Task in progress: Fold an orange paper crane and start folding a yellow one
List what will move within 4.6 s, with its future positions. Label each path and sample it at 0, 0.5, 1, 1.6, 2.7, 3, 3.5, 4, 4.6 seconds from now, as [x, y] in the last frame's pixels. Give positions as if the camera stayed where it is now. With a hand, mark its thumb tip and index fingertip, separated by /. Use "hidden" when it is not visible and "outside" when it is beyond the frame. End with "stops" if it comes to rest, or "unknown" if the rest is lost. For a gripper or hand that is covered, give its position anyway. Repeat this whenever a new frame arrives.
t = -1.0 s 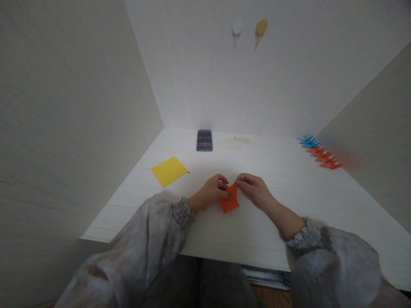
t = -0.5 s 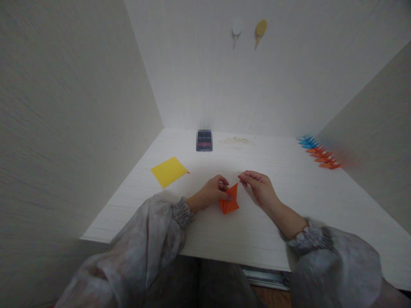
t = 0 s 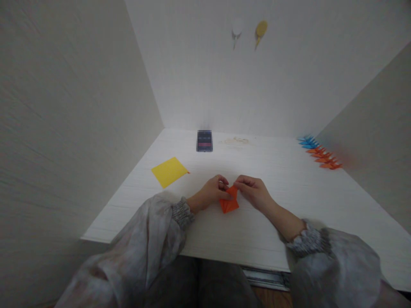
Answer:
orange origami paper: [230, 200] [229, 198] [229, 185] [230, 194] stops
left hand: [232, 199]/[227, 185] [233, 195]/[226, 182] [229, 189]/[228, 178] [226, 193]/[235, 189] unknown
right hand: [235, 184]/[237, 188] [230, 186]/[231, 189] [234, 184]/[234, 185] [235, 188]/[230, 191] [242, 191]/[231, 192] [242, 192]/[230, 193] [240, 202]/[233, 195] [239, 201]/[234, 203] [238, 200]/[232, 200]

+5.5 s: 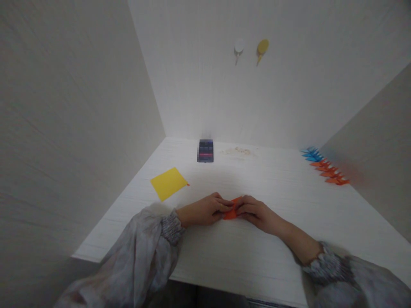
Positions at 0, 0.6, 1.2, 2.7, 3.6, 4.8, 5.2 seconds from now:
left hand: [226, 216]/[240, 214] [229, 216]/[232, 221] [229, 217]/[234, 220] [229, 219]/[239, 218] [225, 223]/[238, 218] [226, 223]/[231, 224] [227, 220]/[228, 225]
right hand: [241, 216]/[236, 217] [237, 210]/[238, 213] [236, 206]/[236, 210] stops

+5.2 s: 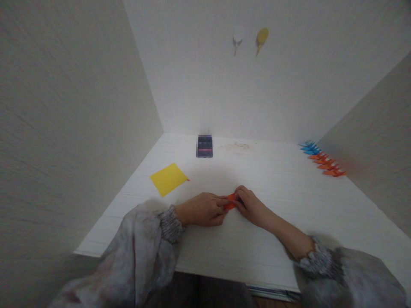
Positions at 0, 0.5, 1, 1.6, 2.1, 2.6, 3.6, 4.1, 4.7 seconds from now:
right hand: [234, 200]/[235, 203] [236, 200]/[237, 202] [240, 200]/[237, 200] [239, 216]/[228, 211] [237, 213]/[231, 217] [239, 210]/[234, 214] [241, 208]/[232, 209] stops

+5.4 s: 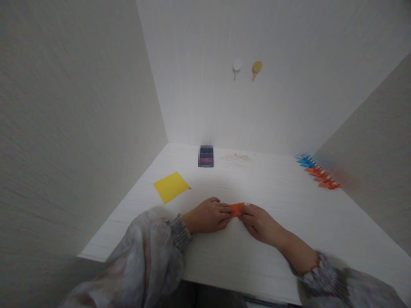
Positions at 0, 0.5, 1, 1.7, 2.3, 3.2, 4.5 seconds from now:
orange origami paper: [236, 210] [232, 209] [231, 211] [230, 213] [234, 216] stops
right hand: [243, 220]/[239, 224] [242, 223]/[230, 221] [243, 223]/[232, 220] [239, 216]/[233, 214] [236, 208]/[237, 206] [234, 213]/[228, 210] [234, 216]/[229, 214]

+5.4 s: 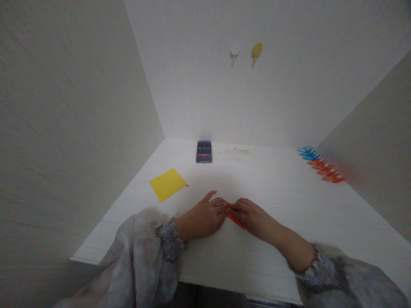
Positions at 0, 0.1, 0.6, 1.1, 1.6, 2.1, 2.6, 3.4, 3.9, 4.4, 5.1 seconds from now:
right hand: [234, 217]/[227, 216] [233, 217]/[227, 216] [234, 216]/[229, 217] [235, 216]/[228, 216] [235, 216]/[228, 215] [234, 216]/[228, 214] [235, 215]/[227, 213] [242, 219]/[229, 212] [247, 220]/[234, 212] [243, 219]/[233, 216] [239, 221]/[231, 219]

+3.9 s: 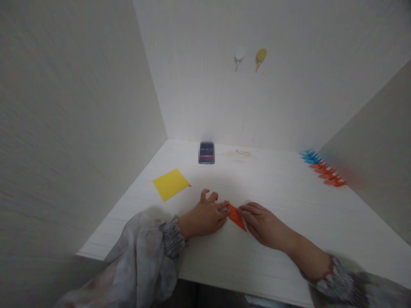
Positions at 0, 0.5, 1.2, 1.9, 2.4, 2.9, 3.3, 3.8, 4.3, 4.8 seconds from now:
left hand: [228, 218]/[231, 214] [227, 219]/[232, 215] [231, 217]/[235, 208] [224, 211]/[230, 202] [230, 219]/[235, 208] [225, 214]/[230, 202] [223, 211]/[227, 201] [228, 218]/[236, 209] stops
right hand: [248, 222]/[235, 213] [244, 221]/[234, 218] [240, 222]/[232, 220] [242, 223]/[234, 220] [239, 222]/[229, 216] [240, 220]/[230, 216] [243, 222]/[235, 221] [242, 221]/[233, 218] [245, 223]/[236, 222] [245, 223]/[237, 223]

